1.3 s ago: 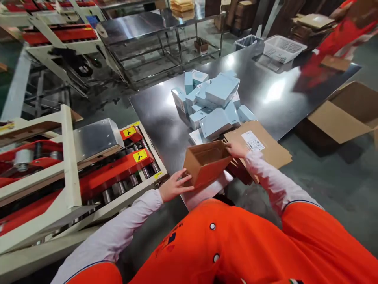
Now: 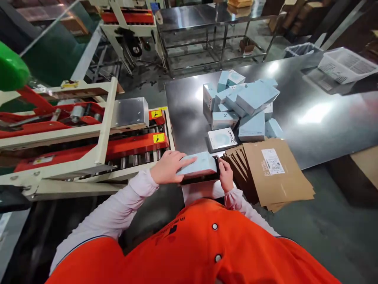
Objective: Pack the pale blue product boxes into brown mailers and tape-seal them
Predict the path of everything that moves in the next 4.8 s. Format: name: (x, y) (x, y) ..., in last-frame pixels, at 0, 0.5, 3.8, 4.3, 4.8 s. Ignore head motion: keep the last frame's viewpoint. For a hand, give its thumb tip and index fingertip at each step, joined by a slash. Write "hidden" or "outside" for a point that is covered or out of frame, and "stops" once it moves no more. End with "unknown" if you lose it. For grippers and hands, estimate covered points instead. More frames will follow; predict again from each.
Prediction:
brown cardboard mailer: (278, 170) (278, 170) (199, 185) (207, 174) (202, 184)
left hand: (183, 175)/(191, 157) (195, 182)/(184, 180) (197, 157)/(200, 153) (190, 191)/(203, 172) (207, 145)/(205, 135)
right hand: (223, 163)/(220, 159) (199, 179)/(202, 170) (194, 197)/(200, 199) (218, 146)/(215, 157) (225, 175)/(224, 172)

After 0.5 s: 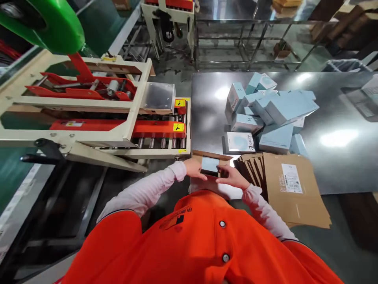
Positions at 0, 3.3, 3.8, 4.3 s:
brown cardboard mailer: (294, 188) (213, 182) (223, 174) (213, 182)
left hand: (208, 178)/(197, 174) (216, 154)/(219, 151) (207, 187)/(223, 171) (225, 145)/(225, 134)
right hand: (214, 176)/(217, 168) (207, 193)/(213, 196) (241, 149)/(233, 158) (239, 179)/(238, 176)

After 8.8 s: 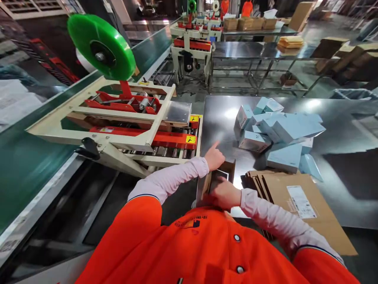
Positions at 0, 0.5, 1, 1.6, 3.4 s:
brown cardboard mailer: (216, 183) (230, 183) (229, 173) (223, 175) (224, 170)
left hand: (222, 162)/(220, 164) (233, 167)/(236, 163) (225, 159)/(214, 168) (218, 188)/(216, 188) (233, 142)/(235, 137)
right hand: (216, 198)/(214, 194) (233, 206)/(237, 206) (239, 195)/(242, 200) (226, 193)/(226, 188) (246, 164)/(245, 164)

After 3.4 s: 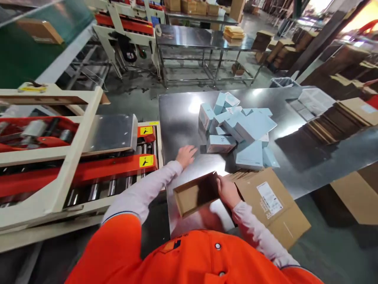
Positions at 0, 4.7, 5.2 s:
brown cardboard mailer: (273, 205) (201, 211) (194, 217)
left hand: (200, 156)/(201, 149) (204, 187)/(207, 183) (193, 198)/(197, 176)
right hand: (219, 180)/(218, 178) (202, 238)/(209, 236) (213, 180)/(211, 185)

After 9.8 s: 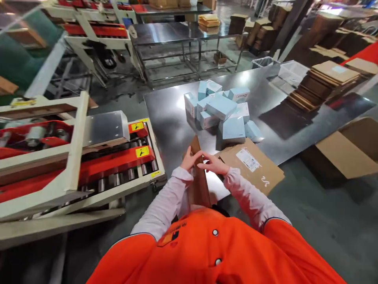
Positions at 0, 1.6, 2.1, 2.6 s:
brown cardboard mailer: (199, 174) (192, 152) (195, 147) (187, 155)
left hand: (200, 150)/(194, 146) (181, 174)/(191, 159) unknown
right hand: (198, 167)/(195, 155) (203, 135)/(204, 144) (213, 155)/(212, 154) (204, 149)/(201, 144)

